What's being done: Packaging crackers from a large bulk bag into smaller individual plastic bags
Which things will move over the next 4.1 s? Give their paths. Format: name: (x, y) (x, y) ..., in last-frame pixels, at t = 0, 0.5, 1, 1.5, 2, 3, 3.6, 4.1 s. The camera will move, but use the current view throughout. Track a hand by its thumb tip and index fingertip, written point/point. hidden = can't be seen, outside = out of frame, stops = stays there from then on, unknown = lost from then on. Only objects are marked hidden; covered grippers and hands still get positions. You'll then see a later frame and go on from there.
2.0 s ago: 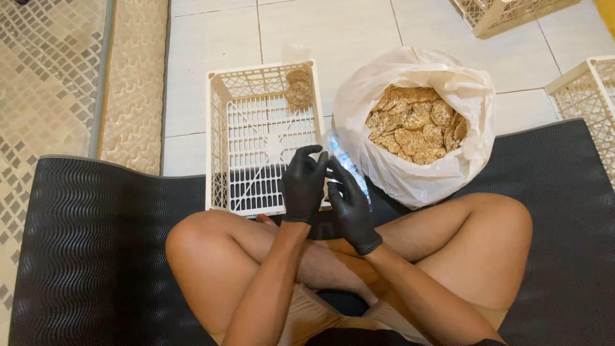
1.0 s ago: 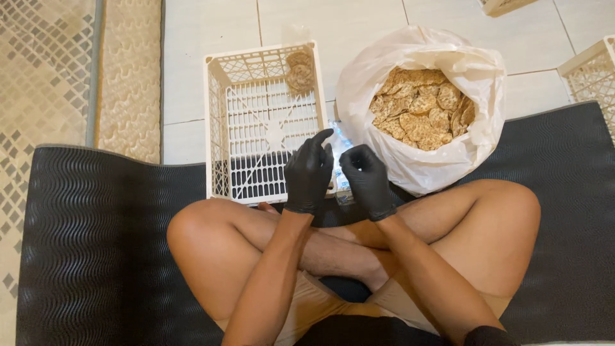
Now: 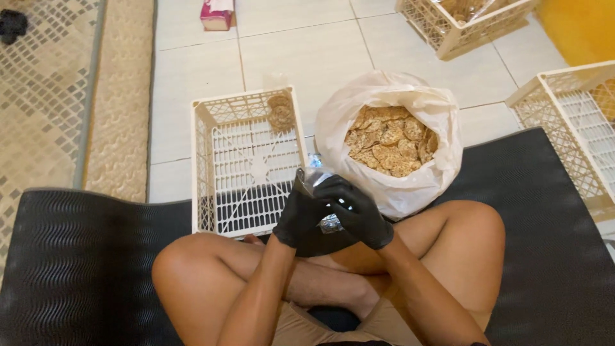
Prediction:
small clear plastic bag: (316, 180) (336, 179) (309, 187) (302, 176) (279, 177) (301, 186) (314, 192) (315, 187)
left hand: (303, 168)/(325, 170) (330, 189)/(333, 179) (310, 168)/(324, 172) (279, 164)/(299, 152) (268, 161)/(283, 159) (284, 165)/(298, 159) (308, 174)/(316, 171) (308, 169)/(318, 164)
right hand: (325, 197)/(317, 192) (347, 168)/(349, 169) (316, 194)/(316, 196) (322, 180)/(331, 166) (304, 215)/(297, 210) (280, 228)/(281, 187) (284, 216)/(296, 194) (288, 219)/(294, 185)

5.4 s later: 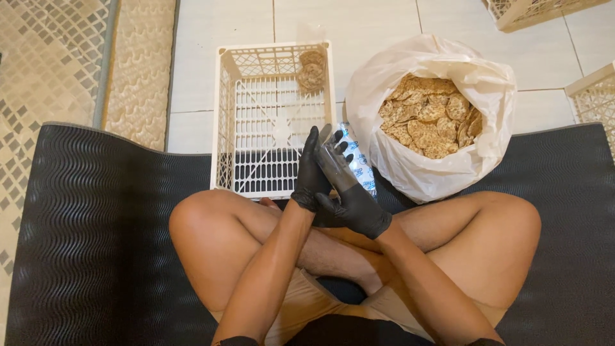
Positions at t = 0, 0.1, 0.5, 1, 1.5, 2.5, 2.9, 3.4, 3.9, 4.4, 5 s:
small clear plastic bag: (329, 156) (323, 151) (310, 146) (310, 147) (305, 142) (305, 143) (307, 145) (307, 142) (309, 142) (302, 142) (305, 145)
round golden cracker: hidden hidden hidden hidden hidden hidden hidden (441, 136) (438, 131) (364, 148) (348, 163)
left hand: (313, 130)/(331, 125) (307, 127)/(327, 125) (293, 128)/(313, 129) (282, 136)/(312, 132) (276, 125)/(306, 128) (280, 126)/(309, 130) (282, 126)/(308, 132) (284, 124)/(309, 130) (288, 125)/(310, 129) (282, 129)/(305, 135) (286, 130)/(307, 138)
right hand: (312, 194)/(315, 149) (309, 194)/(309, 155) (316, 185)/(315, 147) (329, 186)/(319, 167) (439, 119)/(430, 111) (432, 150)/(448, 133) (432, 126)/(451, 113) (440, 147)/(446, 137) (444, 126)/(446, 124) (370, 154)/(379, 142) (358, 164)/(365, 164)

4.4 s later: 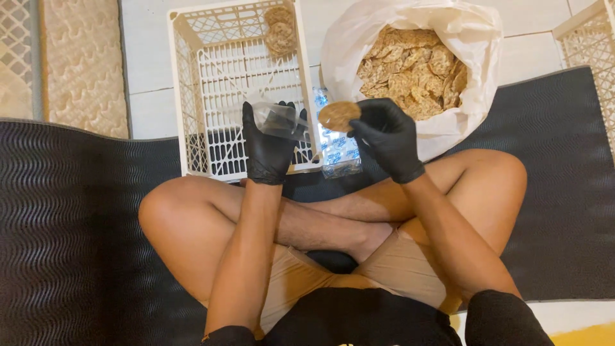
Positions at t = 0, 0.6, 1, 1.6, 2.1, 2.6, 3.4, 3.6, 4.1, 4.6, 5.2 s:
small clear plastic bag: (273, 115) (277, 118) (290, 124) (289, 124) (290, 127) (280, 132) (285, 138) (285, 139) (286, 140) (285, 142) (271, 137)
round golden cracker: (339, 115) (321, 135) (308, 132) (292, 129) (287, 119) (272, 125) (272, 124) (271, 126) (272, 125) (270, 127) (261, 130)
round golden cracker: hidden hidden hidden hidden hidden hidden hidden hidden (442, 80) (429, 83) (412, 71)
left hand: (249, 102)/(276, 107) (253, 103)/(279, 109) (265, 108)/(288, 116) (265, 123)/(298, 104) (245, 123)/(274, 107) (262, 106)/(286, 95) (237, 116)/(269, 97) (236, 120)/(262, 98) (239, 118)/(265, 102) (236, 120)/(262, 102) (225, 125)/(249, 115)
right hand: (346, 122)/(355, 107) (332, 135)/(339, 134) (322, 131)/(325, 131) (316, 139)/(314, 139) (317, 160)/(312, 157) (369, 119)/(361, 128) (436, 103)/(453, 91) (427, 100)/(463, 97) (451, 91)/(452, 82) (438, 79)/(438, 67) (423, 73)/(432, 70)

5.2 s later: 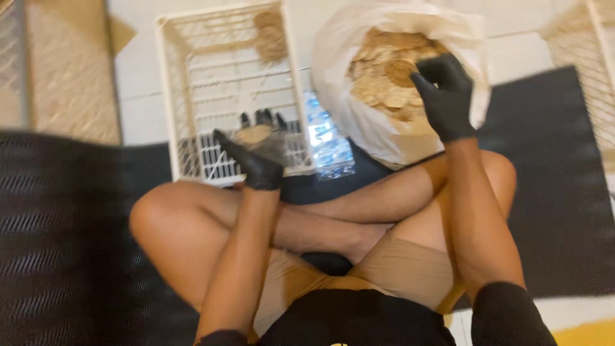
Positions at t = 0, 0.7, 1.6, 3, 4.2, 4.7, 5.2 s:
small clear plastic bag: (263, 141) (286, 148) (294, 144) (290, 130) (283, 143) stops
round golden cracker: (253, 135) (267, 135) (276, 134) (277, 131) (269, 130) stops
round golden cracker: (401, 72) (293, 150) (288, 139) (282, 131) (273, 130) stops
left hand: (217, 130)/(241, 120) (229, 132)/(257, 119) (245, 124)/(272, 119) (253, 127)/(277, 119) (245, 123)/(279, 104) (241, 127)/(274, 108) (233, 123)/(271, 105)
right hand: (412, 74)/(420, 70) (307, 156)/(310, 157) (305, 148)/(307, 148) (340, 112)/(340, 109) (363, 103)/(365, 77) (376, 94)/(374, 85) (392, 84)/(399, 69)

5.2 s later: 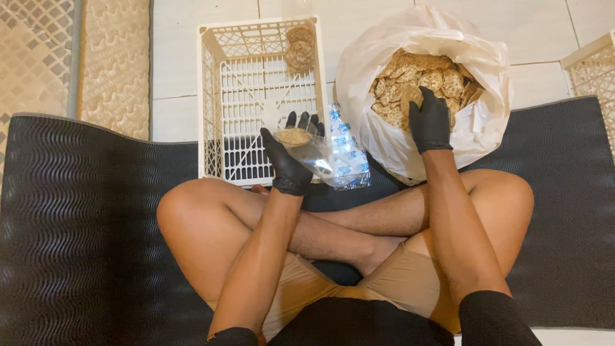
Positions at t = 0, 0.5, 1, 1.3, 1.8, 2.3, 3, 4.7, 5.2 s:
small clear plastic bag: (306, 148) (302, 142) (301, 146) (299, 144) (298, 143) (303, 142) (315, 145) (322, 140) (321, 141)
round golden cracker: (291, 136) (293, 134) (290, 138) (286, 137) (284, 137) (282, 137) (298, 141) (305, 139) (305, 137)
round golden cracker: (294, 136) (295, 134) (293, 137) (289, 136) (287, 136) (285, 136) (302, 141) (307, 138) (307, 136)
round golden cracker: (411, 99) (412, 101) (397, 107) (395, 105) (394, 110) (332, 149) (320, 149) (310, 137) (309, 134)
left hand: (260, 126)/(296, 112) (253, 125)/(289, 113) (264, 125)/(299, 113) (253, 134)/(291, 116) (249, 137)/(282, 114) (262, 137)/(273, 123) (267, 129)/(290, 132) (282, 143)/(295, 128) (285, 129)/(302, 126)
right hand: (415, 101)/(422, 88) (409, 106)/(415, 90) (402, 105)/(405, 100) (400, 105)/(402, 104) (401, 109)/(407, 102) (342, 146)/(338, 144) (332, 149)/(331, 146) (363, 132)/(352, 133) (363, 131)/(354, 130)

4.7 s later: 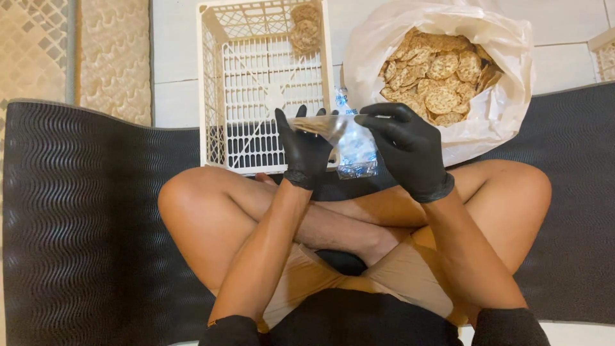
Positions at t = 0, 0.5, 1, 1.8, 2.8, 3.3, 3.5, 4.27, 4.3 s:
small clear plastic bag: (327, 127) (325, 129) (318, 131) (303, 133) (308, 135) (304, 130) (306, 130) (301, 123) (302, 122)
round golden cracker: (309, 126) (309, 124) (305, 126) (294, 125) (297, 125) (292, 127) (294, 128) (286, 127) (287, 126)
round golden cracker: (312, 125) (312, 123) (307, 124) (296, 123) (299, 123) (294, 126) (297, 126) (288, 125) (289, 124)
round golden cracker: (315, 123) (314, 121) (308, 122) (297, 122) (301, 122) (295, 124) (298, 124) (289, 123) (290, 122)
left hand: (286, 130)/(300, 114) (289, 115)/(307, 112) (276, 111)/(314, 100) (269, 115)/(294, 108) (273, 110)/(297, 112) (261, 111)/(288, 103) (265, 109)/(292, 104) (252, 118)/(283, 111) (251, 117)/(281, 112)
right hand: (369, 121)/(358, 122) (369, 119)/(359, 119) (428, 103)/(446, 67) (440, 87)/(443, 78) (421, 89)/(430, 72) (394, 100)/(407, 82) (418, 83)/(426, 78) (436, 73)/(435, 68) (434, 74)/(432, 69)

